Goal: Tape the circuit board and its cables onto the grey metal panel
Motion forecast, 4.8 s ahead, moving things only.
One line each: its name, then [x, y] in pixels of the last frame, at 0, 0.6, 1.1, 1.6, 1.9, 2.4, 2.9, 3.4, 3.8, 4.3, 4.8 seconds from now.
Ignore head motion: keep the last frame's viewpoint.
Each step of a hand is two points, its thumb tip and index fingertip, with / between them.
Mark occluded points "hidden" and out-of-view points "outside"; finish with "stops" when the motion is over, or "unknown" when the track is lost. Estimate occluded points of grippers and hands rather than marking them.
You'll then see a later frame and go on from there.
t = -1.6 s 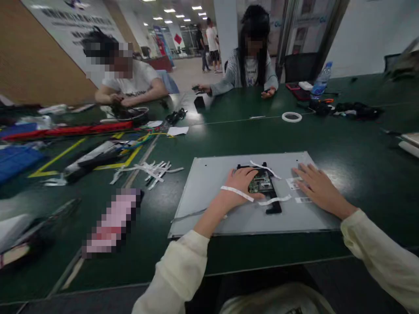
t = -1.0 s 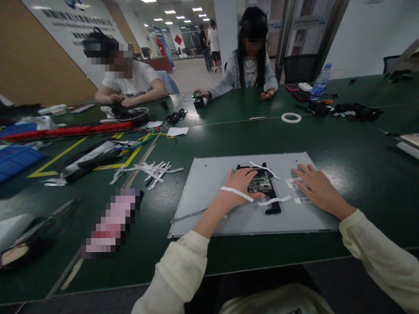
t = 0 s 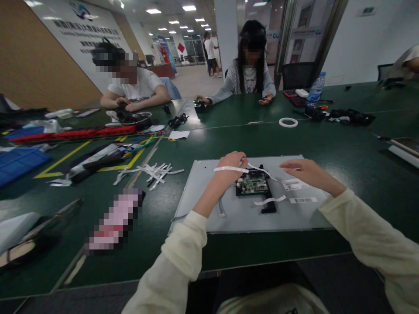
white tape strip: [231, 168] [240, 166] [241, 168] [231, 167] [220, 170] [236, 167] [237, 170] [234, 166] [238, 170] stops
white tape strip: [263, 170] [261, 170] [262, 170] [259, 169] [259, 169] [257, 170] [257, 168] [259, 161] [261, 167] [259, 170] [260, 171]
left hand: [247, 160]/[245, 161] [250, 165]/[249, 165] [251, 163]/[252, 164] [246, 163]/[243, 156] [237, 165]/[236, 162] [248, 165]/[245, 167] [248, 158]/[249, 159] [251, 152]/[250, 156] [252, 161]/[249, 162] [253, 159]/[250, 161] [251, 165]/[252, 161]
right hand: [285, 169]/[279, 169] [270, 169]/[265, 168] [265, 176]/[262, 163] [271, 168]/[267, 162] [268, 168]/[262, 165] [264, 172]/[259, 167] [259, 181]/[256, 166] [266, 167]/[263, 163] [268, 170]/[269, 177] [264, 171]/[263, 175] [266, 174]/[264, 168]

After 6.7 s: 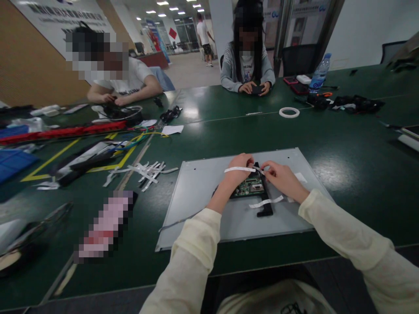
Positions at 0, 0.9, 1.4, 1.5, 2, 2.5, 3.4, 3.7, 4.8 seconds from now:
white tape strip: [240, 168] [238, 166] [236, 171] [238, 181] [240, 213] [240, 216] [241, 221] [246, 223] [245, 225]
left hand: [250, 165]/[253, 165] [247, 165]/[250, 165] [252, 162]/[254, 163] [256, 171]/[258, 174] [256, 196]/[261, 197] [256, 196]/[262, 195] [265, 205]/[260, 207] [260, 205]/[260, 206] [254, 205]/[251, 201]
right hand: [265, 173]/[261, 171] [273, 177]/[271, 170] [282, 185]/[277, 187] [281, 191]/[276, 192] [276, 199]/[272, 200] [273, 204]/[274, 203] [276, 199]/[274, 203] [278, 200]/[274, 197] [278, 201]/[278, 193]

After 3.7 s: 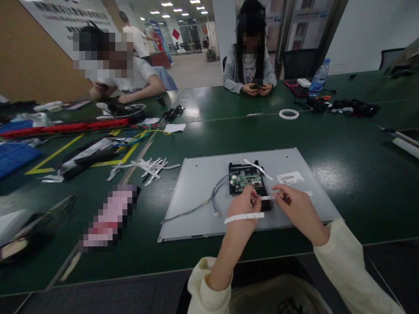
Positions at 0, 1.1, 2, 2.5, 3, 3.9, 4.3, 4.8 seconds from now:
white tape strip: [244, 216] [243, 219] [236, 225] [231, 224] [220, 229] [228, 213] [244, 218] [246, 220]
left hand: [259, 200]/[258, 201] [253, 200]/[250, 197] [245, 203]/[245, 201] [247, 209]/[248, 209] [242, 226]/[244, 230] [225, 204]/[234, 196] [246, 212]/[250, 197] [239, 208]/[251, 206]
right hand: [276, 196]/[271, 193] [276, 197]/[276, 190] [259, 226]/[249, 223] [257, 231]/[249, 230] [247, 232]/[239, 234] [265, 226]/[256, 205] [247, 227]/[243, 249] [252, 233]/[242, 245]

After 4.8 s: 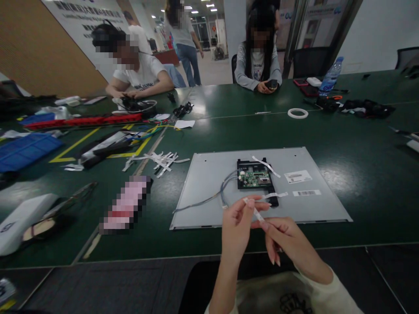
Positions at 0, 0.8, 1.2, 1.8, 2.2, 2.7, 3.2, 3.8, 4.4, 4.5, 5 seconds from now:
white tape strip: [255, 211] [236, 211] [238, 210] [229, 203] [226, 178] [227, 180] stops
white tape strip: [273, 194] [273, 194] [273, 194] [273, 194] [273, 194] [273, 194] [273, 194] [273, 194] [273, 194] [271, 195] [261, 198]
left hand: [250, 199]/[260, 198] [227, 197]/[230, 189] [206, 196]/[207, 177] [209, 192]/[222, 188] [224, 163]/[227, 169] [230, 176]/[231, 175] [228, 178]/[228, 171] [222, 171]/[217, 160] [211, 170]/[210, 159] stops
right hand: [260, 223]/[250, 234] [250, 225]/[243, 228] [251, 224]/[249, 236] [250, 219]/[236, 229] [252, 211]/[243, 207] [229, 210]/[226, 192] [225, 217]/[224, 194] [228, 217]/[224, 197] [244, 227]/[234, 206] [256, 226]/[243, 203] [269, 225]/[261, 192]

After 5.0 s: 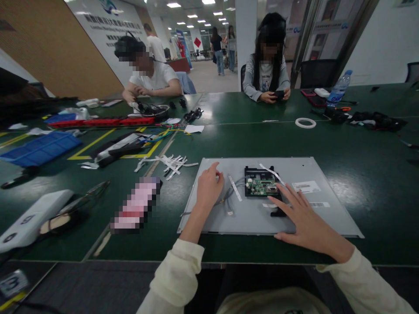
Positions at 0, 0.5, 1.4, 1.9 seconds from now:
grey metal panel: [263, 193] [272, 193] [346, 176] [367, 174]
circuit board in black bracket with cables: [263, 186] [268, 181] [345, 173] [369, 171]
white tape strip: [235, 188] [241, 180] [321, 157] [346, 156]
left hand: [220, 175]/[220, 163] [218, 174]/[218, 164] [220, 176]/[220, 166] [223, 181]/[226, 183]
right hand: [278, 233]/[270, 199] [277, 225]/[274, 195] [318, 186]/[339, 179] [335, 179]/[359, 174]

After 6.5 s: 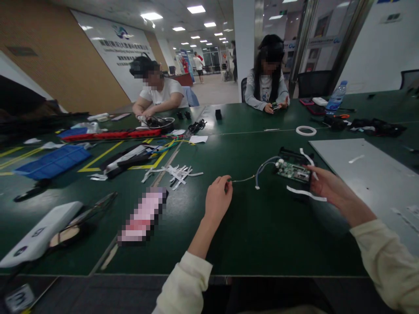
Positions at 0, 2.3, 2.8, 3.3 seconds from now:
circuit board in black bracket with cables: [293, 171] [262, 193] stops
white tape strip: [309, 160] [274, 181] stops
white tape strip: [306, 194] [278, 212] stops
left hand: [231, 184]/[233, 180] [252, 179]/[252, 174] stops
right hand: [309, 169]/[305, 166] [364, 156]/[364, 155] unknown

